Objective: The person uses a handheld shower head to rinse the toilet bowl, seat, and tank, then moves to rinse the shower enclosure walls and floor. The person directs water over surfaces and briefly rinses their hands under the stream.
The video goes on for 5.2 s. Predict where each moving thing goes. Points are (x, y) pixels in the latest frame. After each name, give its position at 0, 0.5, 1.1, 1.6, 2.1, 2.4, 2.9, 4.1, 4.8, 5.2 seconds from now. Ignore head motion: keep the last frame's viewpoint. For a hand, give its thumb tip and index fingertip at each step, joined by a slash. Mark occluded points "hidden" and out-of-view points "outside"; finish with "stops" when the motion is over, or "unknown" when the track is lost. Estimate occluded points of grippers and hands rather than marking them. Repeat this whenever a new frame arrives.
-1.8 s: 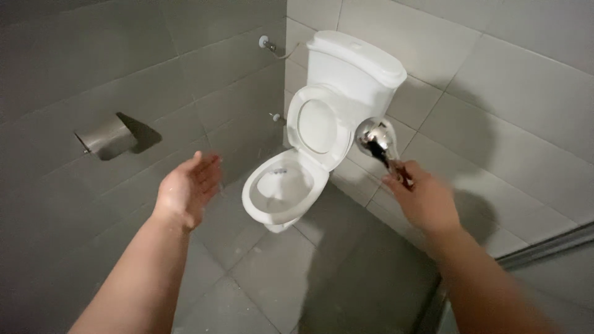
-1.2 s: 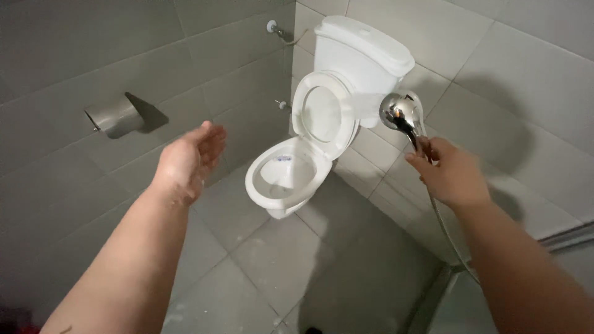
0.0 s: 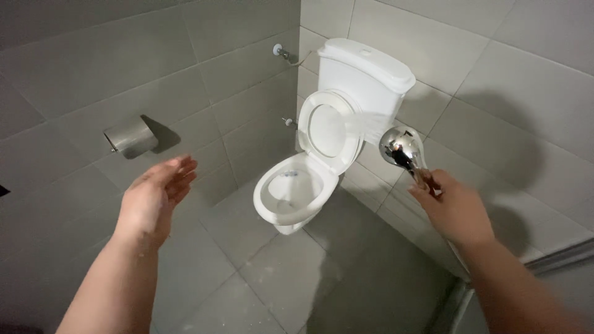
chrome handheld shower head: (407, 158) (410, 157) (414, 164) (411, 179) (394, 192) (410, 166) (395, 140) (327, 202) (347, 208) (355, 212)
left hand: (175, 161)/(188, 158) (168, 169)/(179, 163) (181, 177)/(193, 173) (185, 180)/(198, 174) (172, 192)/(182, 187) (156, 204)/(167, 200) (145, 210)/(158, 202) (155, 220)/(171, 211) (216, 238)/(226, 228) (238, 262)/(243, 248)
right hand: (414, 189)/(421, 184) (412, 188)/(421, 187) (417, 195)/(427, 201) (414, 207)/(419, 209) (398, 221)/(403, 224) (409, 196)/(414, 198) (394, 173)/(401, 170) (347, 220)/(359, 217) (370, 222)/(376, 216) (379, 228)/(387, 225)

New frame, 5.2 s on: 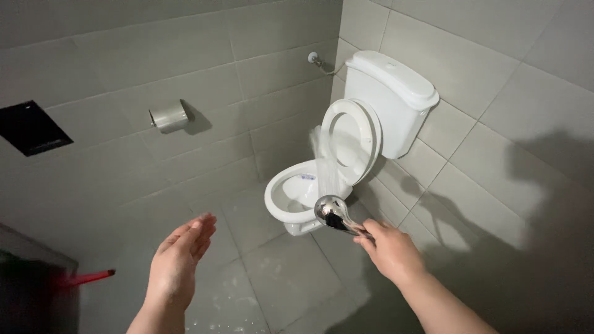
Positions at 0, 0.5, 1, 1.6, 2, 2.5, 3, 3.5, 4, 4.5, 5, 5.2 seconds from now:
chrome handheld shower head: (339, 217) (353, 234) (373, 232) (375, 208) (380, 202) (339, 219) (334, 230) (340, 231) (341, 233) (373, 235) (371, 236) (387, 231)
left hand: (197, 225)/(211, 217) (207, 255)/(219, 244) (210, 259)/(222, 248) (186, 264)/(201, 253) (167, 269)/(184, 257) (155, 281)/(174, 267) (152, 287)/(172, 273) (158, 282)/(178, 269) (160, 277)/(179, 265) (167, 276)/(186, 263) (179, 272)/(197, 262) (182, 271)/(199, 262)
right hand: (359, 238)/(370, 238) (372, 259)/(385, 255) (387, 258)/(400, 263) (380, 239)/(383, 243) (380, 236)/(382, 225) (344, 250)/(345, 248) (341, 262)/(344, 263) (346, 263)/(350, 263) (350, 267)/(352, 259) (379, 269)/(380, 265) (377, 270)/(377, 268) (390, 265)/(393, 266)

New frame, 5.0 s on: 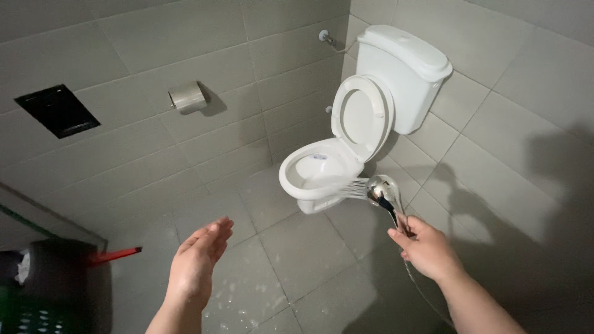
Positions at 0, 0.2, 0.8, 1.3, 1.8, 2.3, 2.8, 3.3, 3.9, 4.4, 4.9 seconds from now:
chrome handheld shower head: (387, 199) (402, 195) (403, 194) (423, 181) (413, 166) (396, 165) (371, 177) (366, 188) (382, 197) (412, 191) (423, 174)
left hand: (214, 227)/(228, 221) (217, 228)/(230, 222) (221, 228)/(234, 221) (224, 227)/(237, 221) (221, 227)/(235, 221) (219, 226)/(233, 221) (221, 227)/(234, 221) (222, 230)/(236, 223) (226, 232)/(240, 226) (226, 232)/(239, 228) (221, 232)/(235, 226)
right hand: (393, 230)/(393, 230) (405, 226)/(408, 227) (407, 226)/(411, 233) (420, 210)/(423, 206) (411, 197)/(414, 201) (396, 196)/(397, 196) (377, 207)/(377, 207) (372, 217)/(372, 217) (389, 227)/(389, 224) (413, 222)/(414, 226) (419, 205)/(420, 204)

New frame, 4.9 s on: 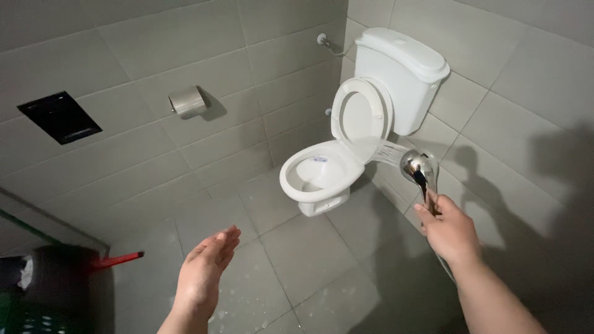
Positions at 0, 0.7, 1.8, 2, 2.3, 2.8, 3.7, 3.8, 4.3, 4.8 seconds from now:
chrome handheld shower head: (422, 175) (366, 180) (329, 287) (336, 291) (354, 288) (378, 295) (439, 288) (444, 284) (438, 284) (440, 275)
left hand: (221, 236)/(236, 230) (211, 241)/(228, 236) (223, 269)/(237, 263) (225, 275)/(239, 269) (231, 277)/(245, 270) (259, 291)/(270, 283) (301, 311)/(309, 302) stops
right hand: (419, 206)/(420, 205) (370, 208)/(371, 205) (347, 305)/(357, 298) (354, 311)/(366, 308) (366, 310)/(379, 311) (388, 318)/(403, 323) (441, 315)/(440, 302) (445, 312)/(445, 300) (444, 311)/(441, 299) (444, 304)/(441, 291)

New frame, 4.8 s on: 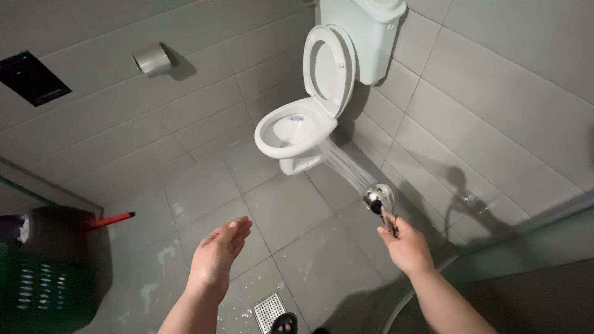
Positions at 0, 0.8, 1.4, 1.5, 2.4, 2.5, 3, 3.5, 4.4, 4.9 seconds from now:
chrome handheld shower head: (381, 205) (333, 195) (380, 150) (375, 147) (372, 121) (371, 121) (357, 118) (348, 125) (374, 167) (376, 145)
left hand: (233, 227)/(246, 222) (218, 228)/(233, 224) (217, 219)/(233, 214) (220, 216)/(235, 212) (209, 207)/(227, 202) (207, 203)/(224, 199) (181, 179)/(202, 175) (155, 177)/(177, 172) (131, 186)/(158, 180) (116, 183)/(144, 175)
right hand: (381, 228)/(383, 220) (336, 215)/(339, 210) (374, 174)/(382, 175) (373, 172)/(380, 173) (369, 152)/(377, 158) (367, 151)/(374, 151) (351, 147)/(359, 148) (341, 153)/(349, 152) (356, 192)/(362, 189) (358, 175)/(367, 165)

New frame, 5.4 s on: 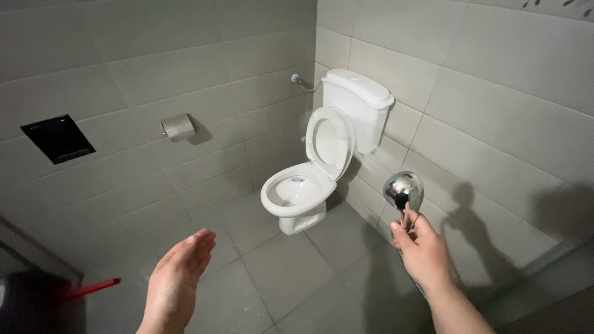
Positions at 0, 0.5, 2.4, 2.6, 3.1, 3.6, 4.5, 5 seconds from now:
chrome handheld shower head: (404, 199) (410, 203) outside outside outside hidden hidden hidden
left hand: (191, 241)/(208, 232) (196, 248)/(212, 239) (223, 219)/(241, 224) (242, 202)/(259, 213) (276, 160)/(288, 165) (293, 126)/(308, 123) (358, 148)/(370, 149) (362, 156)/(374, 159)
right hand: (394, 225)/(398, 215) (403, 228)/(405, 220) (588, 211)/(591, 224) outside outside unknown

